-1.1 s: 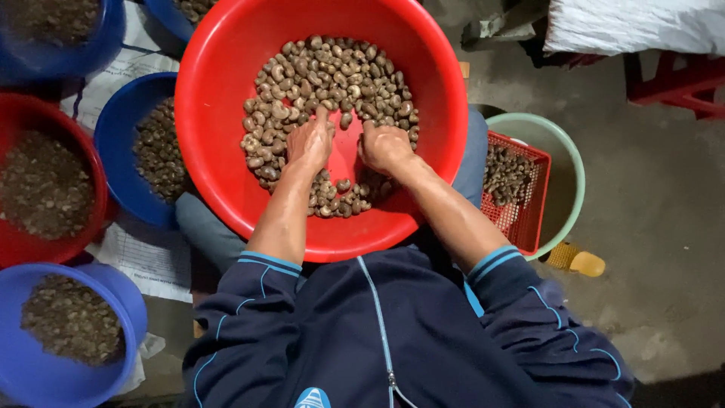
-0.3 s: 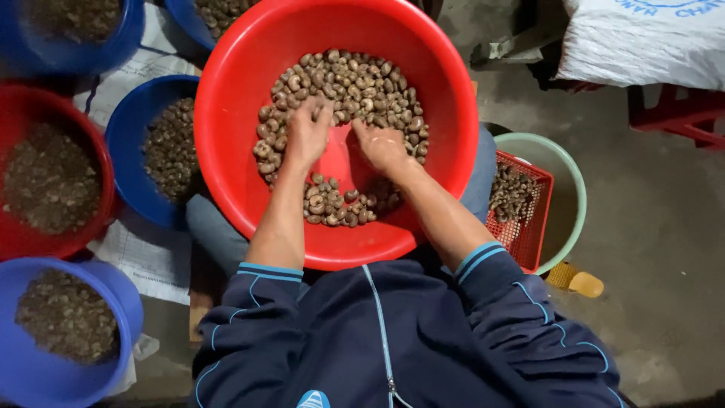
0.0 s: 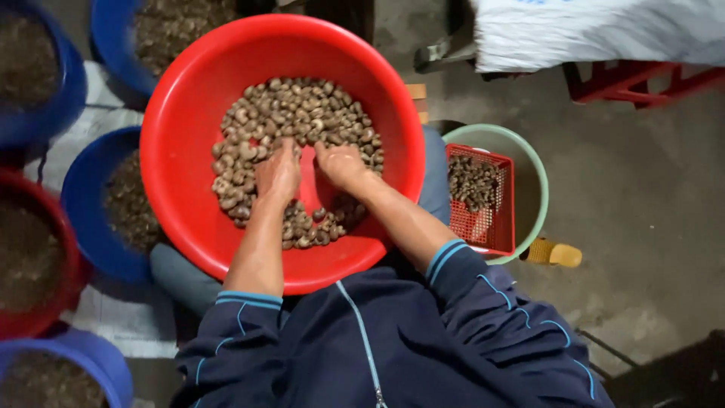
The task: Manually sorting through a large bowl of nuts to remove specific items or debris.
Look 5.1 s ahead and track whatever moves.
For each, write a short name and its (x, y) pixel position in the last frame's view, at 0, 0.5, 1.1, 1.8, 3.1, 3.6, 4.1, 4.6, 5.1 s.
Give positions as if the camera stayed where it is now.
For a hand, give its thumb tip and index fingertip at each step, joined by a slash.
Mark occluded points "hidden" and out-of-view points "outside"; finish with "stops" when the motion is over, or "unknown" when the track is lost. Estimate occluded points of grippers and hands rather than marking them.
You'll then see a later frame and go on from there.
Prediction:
handful of brown nuts: hidden (318, 152) (321, 148) (481, 203) hidden hidden hidden hidden hidden
left hand: (296, 157)/(292, 151) (290, 131)/(283, 126) (284, 135)/(280, 128) (276, 170)/(276, 160) (260, 167)/(264, 169) (282, 179)/(277, 188) (285, 186)/(279, 175) (236, 145)/(253, 151) (273, 195)/(263, 184)
right hand: (326, 159)/(323, 152) (304, 134)/(305, 141) (312, 113)/(305, 130) (488, 185)/(486, 187) (333, 164)/(327, 149) (328, 160)/(328, 147) (334, 162)/(329, 147) (322, 140)/(317, 138) (325, 157)/(323, 154)

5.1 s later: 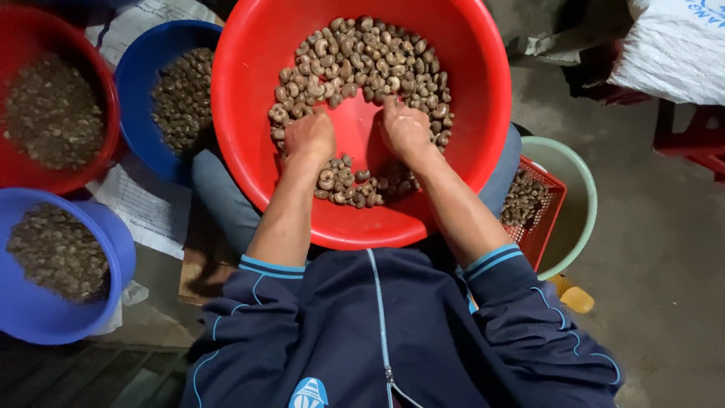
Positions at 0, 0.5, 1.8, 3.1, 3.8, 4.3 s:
handful of brown nuts: hidden hidden (337, 99) (382, 116) (395, 117) (559, 162)
left hand: (328, 137)/(320, 122) (325, 121)/(332, 139) (347, 74)/(345, 76) (377, 101)/(380, 97) (349, 82)/(350, 80) (341, 108)/(343, 92)
right hand: (393, 116)/(391, 112) (412, 68)/(409, 73) (403, 116)/(405, 104) (383, 76)/(369, 100) (397, 69)/(382, 94) (578, 141)/(559, 141)

